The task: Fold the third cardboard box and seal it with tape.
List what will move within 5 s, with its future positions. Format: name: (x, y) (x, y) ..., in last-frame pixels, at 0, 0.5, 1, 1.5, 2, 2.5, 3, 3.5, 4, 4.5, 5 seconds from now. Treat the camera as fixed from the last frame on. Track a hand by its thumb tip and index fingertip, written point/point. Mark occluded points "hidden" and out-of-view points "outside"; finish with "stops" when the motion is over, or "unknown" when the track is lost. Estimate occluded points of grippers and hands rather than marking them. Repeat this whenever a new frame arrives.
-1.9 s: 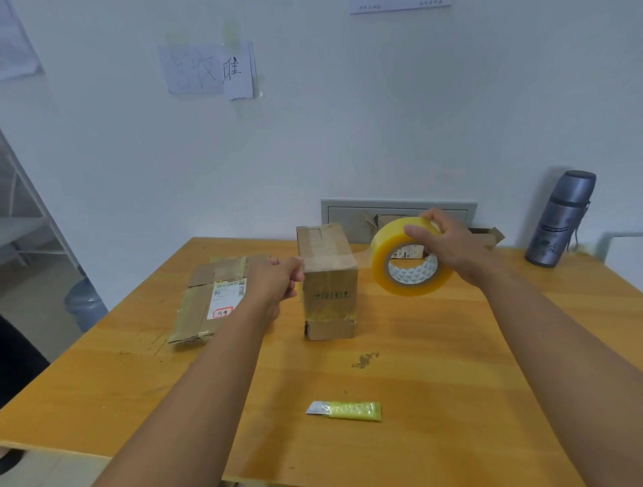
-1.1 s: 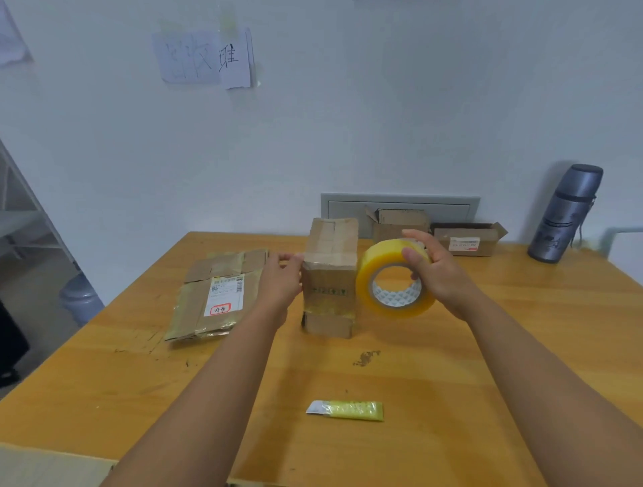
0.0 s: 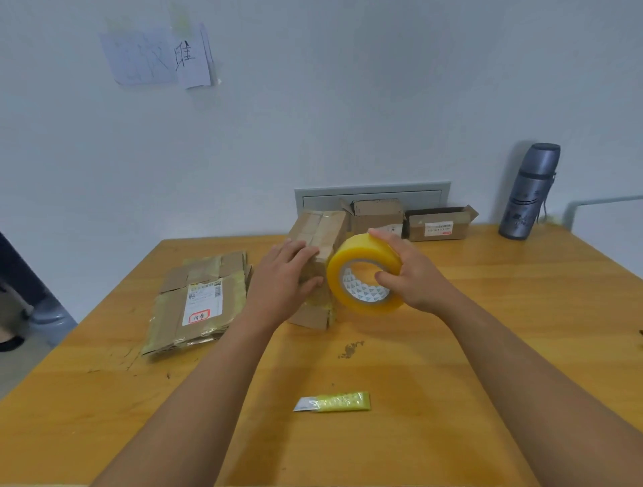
tall brown cardboard box: (318, 263) (310, 263) (306, 256) (311, 256) (309, 255) (308, 251) (304, 248) (308, 251) stops
roll of yellowish packing tape: (367, 275) (404, 319) (419, 331) (432, 331) (409, 321) stops
yellow utility knife: (334, 403) (334, 403) (334, 403) (334, 403) (333, 387) (343, 245) (343, 222) (350, 232) (342, 236) (367, 227) (359, 246)
left hand: (320, 279)/(313, 249) (309, 264)/(299, 248) (292, 256)/(290, 237) (306, 258)/(299, 234) (302, 260)/(302, 238) (303, 262)/(301, 242) (295, 256)/(292, 240) (307, 256)/(300, 241) (318, 258)/(303, 244) (322, 258)/(303, 244) (310, 259)/(300, 241)
right hand: (372, 271)/(368, 228) (401, 309)/(382, 263) (414, 319)/(395, 276) (397, 314)/(391, 271) (341, 394)/(341, 377) (349, 254)/(340, 235) (336, 223)/(336, 230) (351, 222)/(339, 235) (339, 233)/(335, 234) (361, 232)/(364, 220) (345, 265)/(348, 247)

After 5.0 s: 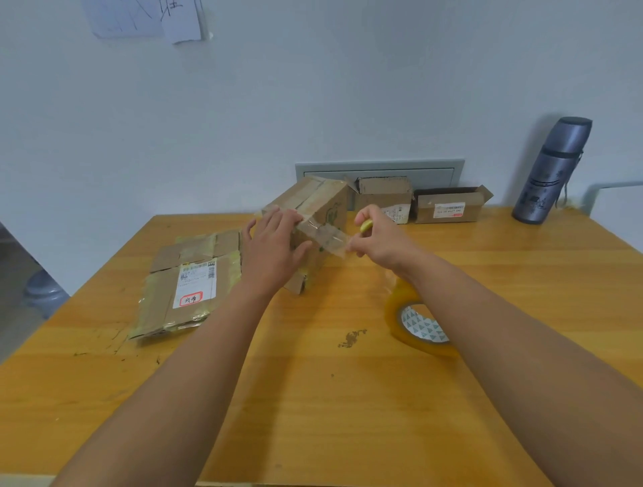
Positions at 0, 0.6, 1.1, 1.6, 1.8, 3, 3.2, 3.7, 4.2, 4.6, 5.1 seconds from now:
tall brown cardboard box: (312, 231) (304, 227) (309, 226) (313, 236) (296, 237) (315, 250) (311, 249) (298, 242) stops
roll of yellowish packing tape: (426, 318) (426, 318) (426, 318) (426, 318) (426, 318) (426, 318) (426, 318) (426, 318) (426, 318) (426, 318) (439, 330)
yellow utility knife: (366, 228) (375, 224) (378, 221) (389, 218) (388, 218) (375, 231) (372, 231) (369, 221) (366, 209) (364, 214) (436, 258)
left hand: (311, 240)/(300, 220) (296, 212)/(298, 221) (309, 213)/(299, 217) (322, 239)/(317, 232) (319, 237)/(310, 233) (312, 255)/(272, 228) (305, 245)/(283, 219) (291, 240)/(281, 224) (294, 242)/(282, 217) (329, 246)/(330, 262) (317, 304)/(299, 321)
right hand: (349, 248)/(353, 228) (358, 242)/(362, 223) (358, 238)/(365, 220) (372, 225)/(377, 218) (369, 223)/(375, 217) (341, 226)/(369, 225) (335, 228)/(367, 224) (333, 242)/(359, 228) (348, 230)/(356, 208) (348, 235)/(352, 219) (405, 283)/(420, 269)

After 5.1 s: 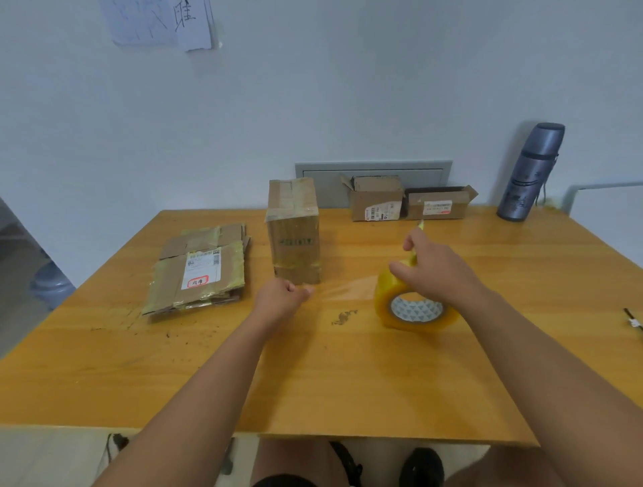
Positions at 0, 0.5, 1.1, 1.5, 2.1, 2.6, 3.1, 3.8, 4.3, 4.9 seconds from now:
tall brown cardboard box: (294, 231) (294, 231) (302, 231) (327, 230) (362, 219) (374, 218) (377, 217) stops
yellow utility knife: (417, 241) (395, 240) (325, 196) (352, 198) (398, 191) (418, 200) (426, 185) (431, 179) (429, 187) (427, 186)
left hand: (313, 285)/(296, 299) (300, 283)/(278, 278) (287, 217)/(286, 207) (314, 210)/(313, 204) (356, 205)/(352, 198) (359, 205)/(362, 195) (361, 203)/(357, 208) (346, 211)/(355, 217) (357, 211)/(359, 205) (365, 209)/(367, 195)
right hand: (390, 264)/(404, 252) (378, 266)/(383, 246) (306, 210)/(313, 203) (335, 217)/(341, 203) (377, 205)/(385, 194) (396, 205)/(405, 196) (402, 208)/(410, 195) (407, 207)/(413, 193) (410, 209)/(415, 198) (405, 208)/(414, 198)

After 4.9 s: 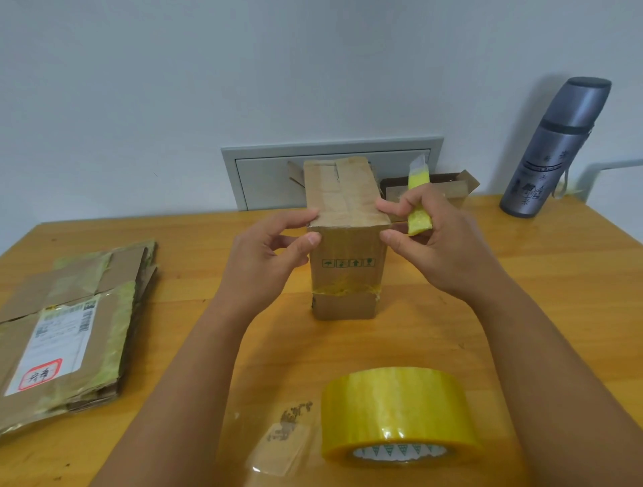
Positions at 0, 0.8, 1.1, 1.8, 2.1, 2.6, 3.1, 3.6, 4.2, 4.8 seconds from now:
tall brown cardboard box: (346, 238) (347, 240) (347, 239) (348, 240) (346, 237) (340, 237) (345, 240) (313, 238) (321, 248) (279, 271)
yellow utility knife: (419, 195) (418, 198) (420, 199) (423, 198) (420, 197) (399, 197) (444, 184) (410, 186) (395, 190) (404, 350)
left hand: (316, 235)/(317, 210) (320, 236)/(318, 214) (321, 240)/(318, 214) (305, 237)/(317, 210) (301, 225)/(304, 222) (340, 216)/(302, 206) (273, 215)/(290, 206) (337, 239)/(323, 217) (310, 248)/(318, 223) (268, 296)/(247, 238)
right hand: (382, 232)/(397, 216) (376, 234)/(394, 217) (376, 235)/(394, 218) (376, 233)/(397, 215) (373, 231)/(396, 214) (347, 237)/(369, 216) (396, 227)/(410, 193) (367, 240)/(379, 210) (353, 235)/(363, 214) (353, 383)/(377, 331)

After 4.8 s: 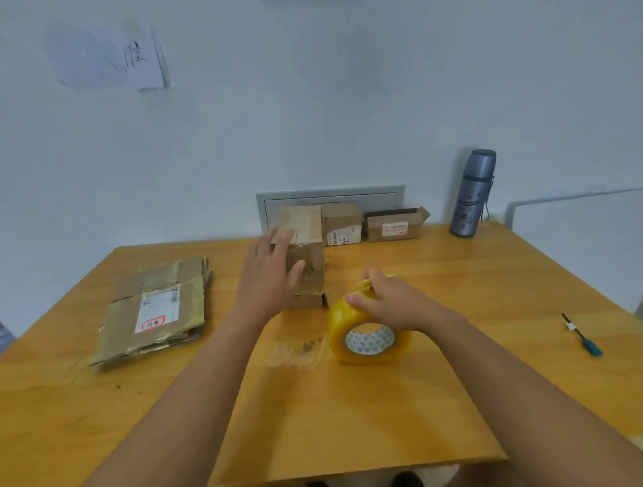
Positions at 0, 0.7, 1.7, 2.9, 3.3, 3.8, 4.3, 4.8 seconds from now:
tall brown cardboard box: (302, 255) (298, 255) (298, 255) (298, 255) (298, 255) (298, 255) (303, 253) (313, 248)
roll of yellowish packing tape: (370, 328) (326, 302) (378, 221) (361, 222) (372, 244) (377, 245) (365, 258) (368, 263)
yellow utility knife: (370, 283) (332, 254) (402, 175) (400, 175) (390, 199) (391, 203) (383, 220) (386, 226)
left hand: (300, 261)/(289, 232) (282, 327)/(277, 341) (250, 228)/(253, 230) (257, 244)/(257, 245) (260, 228)/(257, 238) (272, 240)/(270, 252) (269, 229)/(272, 233) (324, 267)/(320, 236)
right hand: (344, 295)/(357, 280) (306, 278)/(322, 255) (376, 183)/(390, 174) (373, 184)/(381, 183) (366, 206)/(379, 202) (368, 209)/(380, 208) (363, 224)/(373, 220) (367, 228)/(377, 226)

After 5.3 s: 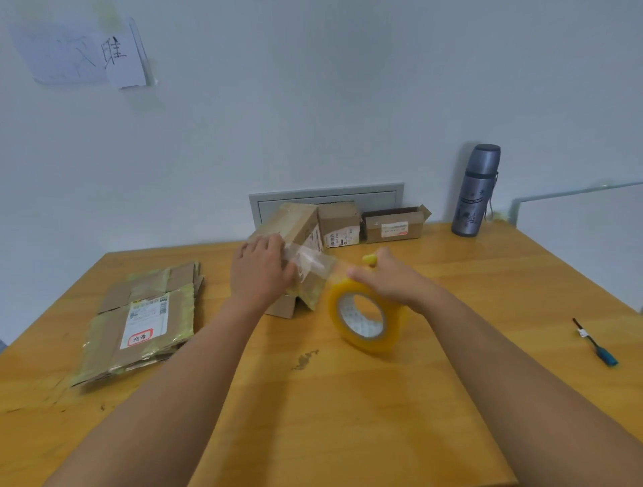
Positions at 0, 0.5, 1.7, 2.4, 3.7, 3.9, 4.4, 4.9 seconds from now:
roll of yellowish packing tape: (365, 311) (362, 311) (413, 315) (403, 311) stops
yellow utility knife: (371, 259) (380, 269) (394, 267) (334, 207) (318, 239) (317, 240) (329, 241) (337, 236)
left hand: (291, 259)/(281, 246) (277, 261)/(272, 244) (286, 269)/(285, 256) (291, 272)/(286, 261) (291, 269)/(286, 255) (290, 268)/(286, 255) (292, 268)/(286, 253) (287, 260)/(283, 251)
right hand: (347, 267)/(368, 257) (358, 269)/(371, 272) (370, 282)/(397, 275) (318, 213)/(315, 217) (311, 233)/(305, 246) (310, 236)/(304, 247) (311, 251)/(317, 250) (329, 266)/(325, 243)

